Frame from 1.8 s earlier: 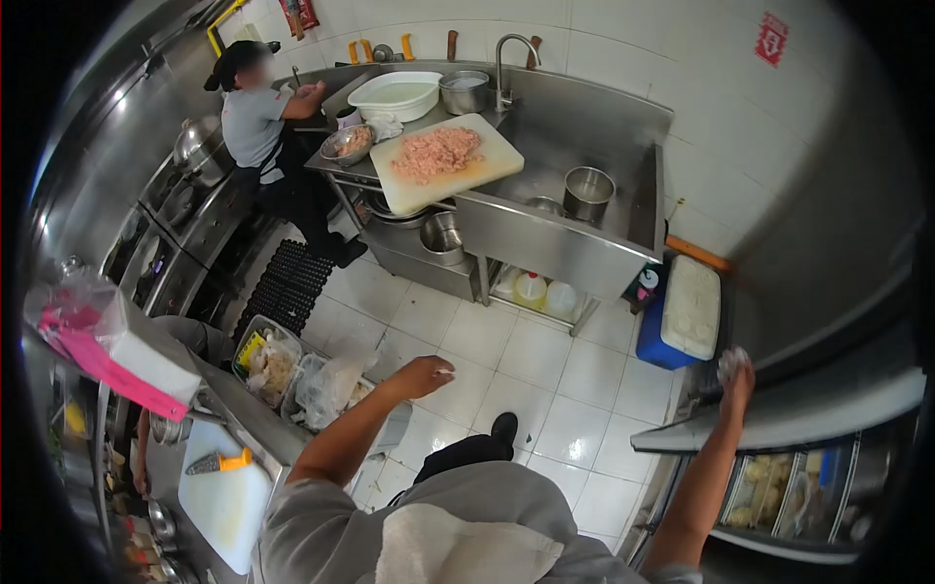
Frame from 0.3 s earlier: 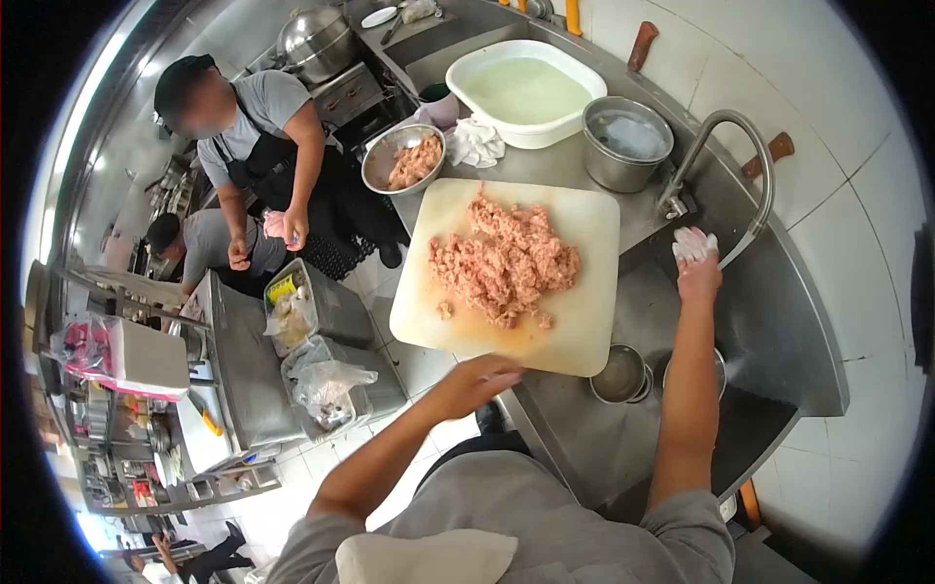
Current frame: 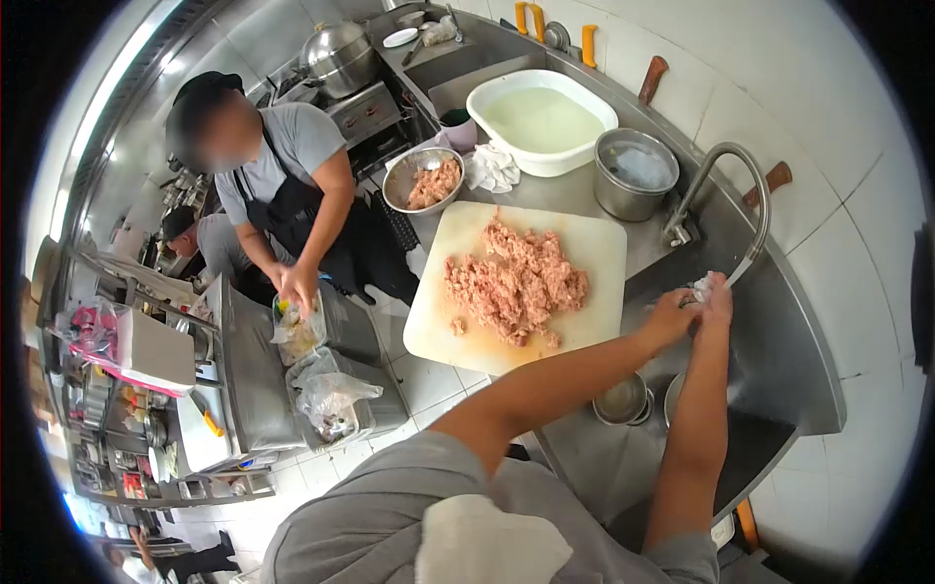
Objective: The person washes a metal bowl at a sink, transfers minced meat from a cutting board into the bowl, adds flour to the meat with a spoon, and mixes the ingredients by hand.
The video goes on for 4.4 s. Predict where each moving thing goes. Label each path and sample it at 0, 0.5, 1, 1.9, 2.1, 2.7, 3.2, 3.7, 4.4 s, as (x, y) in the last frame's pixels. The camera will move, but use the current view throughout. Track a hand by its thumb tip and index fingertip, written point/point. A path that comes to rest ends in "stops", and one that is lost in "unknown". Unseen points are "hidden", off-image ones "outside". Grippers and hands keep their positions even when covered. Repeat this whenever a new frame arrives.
steel mixing bowl: hidden hidden hidden hidden (458, 248) (458, 248) (498, 235) (483, 234) (365, 283)
left hand: (701, 299)/(698, 297) (739, 273)/(734, 287) (738, 255)/(738, 266) (338, 312)/(353, 311) (337, 380)/(346, 379) (367, 467)/(373, 470) (394, 541)/(400, 545) (384, 524)/(391, 529) (336, 336)/(355, 339)
right hand: (711, 267)/(709, 275) (749, 268)/(725, 268) (724, 281)/(712, 274) (652, 169)/(644, 177) (440, 172)/(442, 170) (432, 301)/(439, 298) (505, 257)/(514, 254) (490, 250)/(499, 248) (381, 324)/(385, 321)

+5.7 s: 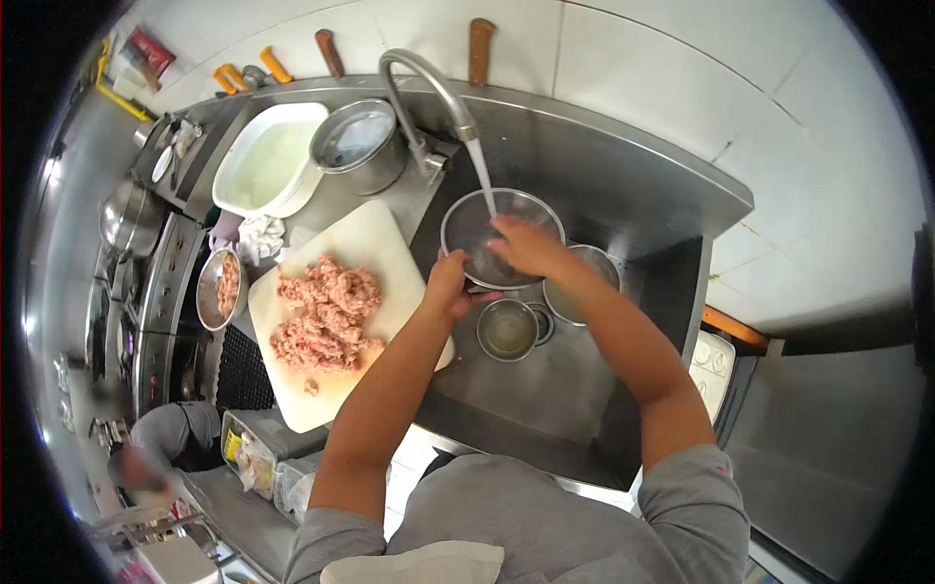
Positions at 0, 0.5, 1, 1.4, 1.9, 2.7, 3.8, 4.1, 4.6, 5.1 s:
steel mixing bowl: (503, 238) (519, 251) (500, 252) (511, 311) (355, 443) (237, 373) stops
pile of minced meat: (326, 314) (326, 314) (326, 314) (326, 314) (326, 314) (326, 314) (244, 314) (188, 362) (356, 373) (356, 373)
left hand: (469, 251)/(476, 250) (484, 237)/(476, 233) (474, 234)/(479, 200) (474, 324)/(509, 294) (337, 454)/(325, 439) (286, 388)/(296, 380) (228, 335)/(219, 296) (149, 372)/(170, 341) (234, 394)/(246, 395) (302, 379)/(279, 364)
right hand: (490, 236)/(491, 224) (501, 282)/(493, 263) (541, 275)/(545, 274) (453, 171)/(452, 175) (512, 245)/(511, 237) (321, 294)/(349, 257) (222, 300)/(234, 274) (165, 363)/(178, 340) (258, 292)/(269, 273) (286, 343)/(286, 324)

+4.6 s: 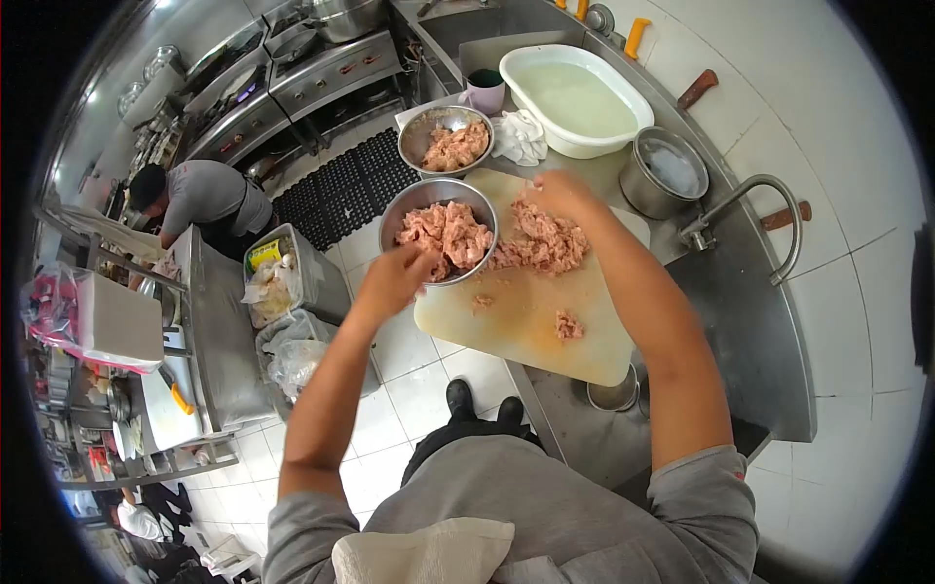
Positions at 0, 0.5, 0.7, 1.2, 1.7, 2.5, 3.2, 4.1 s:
steel mixing bowl: (438, 231) (438, 231) (438, 231) (372, 273) (369, 198) stops
left hand: (433, 255)/(429, 262) (487, 295)/(480, 264) (457, 293)/(450, 280) (382, 263)/(395, 266) (388, 479)/(389, 482) (295, 334)/(302, 339) (316, 229)/(320, 235) (364, 191)/(361, 198)
right hand: (524, 192)/(539, 186) (497, 252)/(506, 236) (506, 262)/(513, 241) (461, 259)/(460, 244) (466, 263)/(460, 243) (343, 189)/(346, 181) (389, 243)/(393, 248) (401, 263)/(402, 272)

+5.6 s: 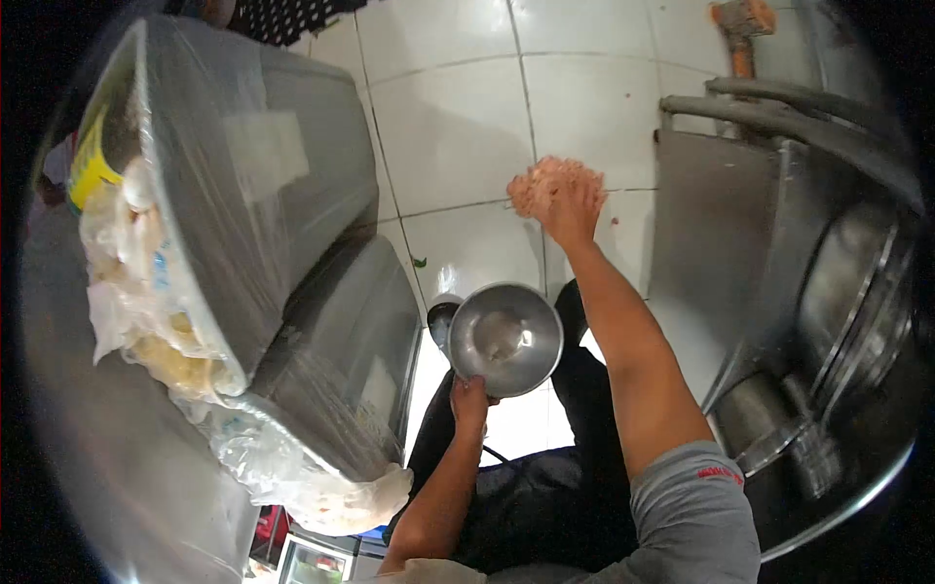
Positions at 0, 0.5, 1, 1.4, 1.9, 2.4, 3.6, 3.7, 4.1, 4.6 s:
steel mixing bowl: (505, 340) (490, 303) (509, 256) (520, 264) (491, 276) (522, 302) outside outside outside outside
pile of minced meat: (555, 187) (558, 188) (578, 223) (521, 259) (495, 269) (522, 296) outside outside outside outside
left hand: (479, 372)/(475, 361) (475, 338)/(467, 330) (494, 288)/(478, 275) (498, 276)/(488, 269) (478, 300)/(466, 290) (495, 331)/(487, 308) outside outside outside outside
right hand: (542, 195)/(558, 157) (542, 187)/(536, 173) (572, 240)/(571, 217) (590, 220)/(600, 206) (574, 230)/(585, 221) (581, 301)/(585, 284) unknown

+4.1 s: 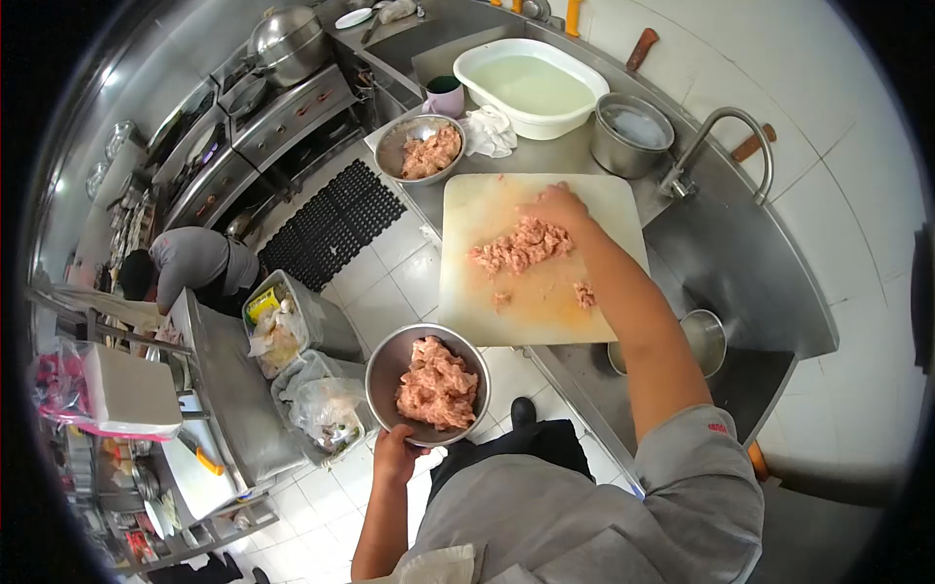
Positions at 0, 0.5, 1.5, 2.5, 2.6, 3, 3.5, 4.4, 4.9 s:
steel mixing bowl: (427, 384) (444, 355) (437, 362) (461, 374) (460, 378) (454, 387) (437, 417) (223, 485) (190, 461)
pile of minced meat: (437, 385) (452, 356) (436, 359) (462, 371) (460, 376) (455, 383) (437, 419) (223, 488) (189, 463)
left hand: (408, 425)/(412, 411) (424, 402)/(424, 386) (419, 409)/(415, 388) (439, 419)/(438, 401) (438, 423)/(437, 405) (440, 431)/(434, 415) (436, 476)/(410, 465) (220, 522)/(217, 516) (178, 494)/(182, 486)
right hand: (518, 210)/(544, 189) (541, 260)/(532, 239) (468, 281)/(477, 266) (639, 243)/(643, 242) (653, 227)/(649, 232) (515, 288)/(508, 279) (473, 352)/(453, 333) (201, 492)/(186, 484) (154, 475)/(153, 470)

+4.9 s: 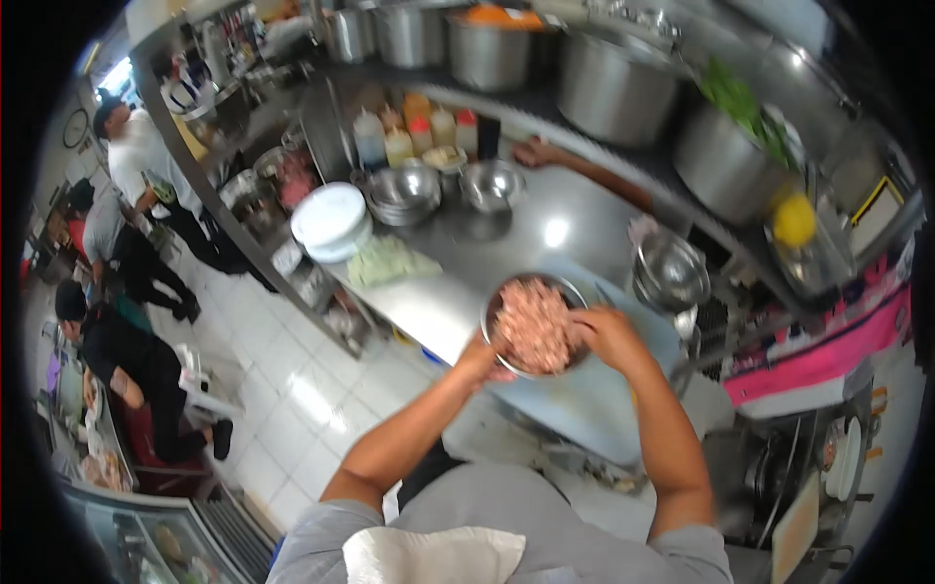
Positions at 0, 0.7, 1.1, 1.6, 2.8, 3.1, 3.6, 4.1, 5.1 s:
steel mixing bowl: (536, 324) (537, 322) (520, 308) stops
pile of minced meat: (535, 324) (532, 321) (514, 307) stops
steel pot of flour: hidden hidden outside (426, 1) outside outside (345, 231) (379, 280) (403, 279)
metal spoon: hidden hidden hidden hidden hidden hidden (344, 198) (393, 286) (411, 308)
left hand: (509, 334)/(500, 322) (371, 162)/(380, 154) outside outside outside outside (322, 259)/(318, 248) (357, 302)/(342, 269) (377, 290)/(378, 254)
right hand: (575, 322)/(575, 315) (533, 317)/(536, 302) (503, 307)/(516, 294) (497, 403)/(515, 399) (542, 367)/(552, 349) (529, 383)/(535, 364) (425, 295)/(428, 280) (403, 272)/(403, 269) (420, 301)/(425, 311)

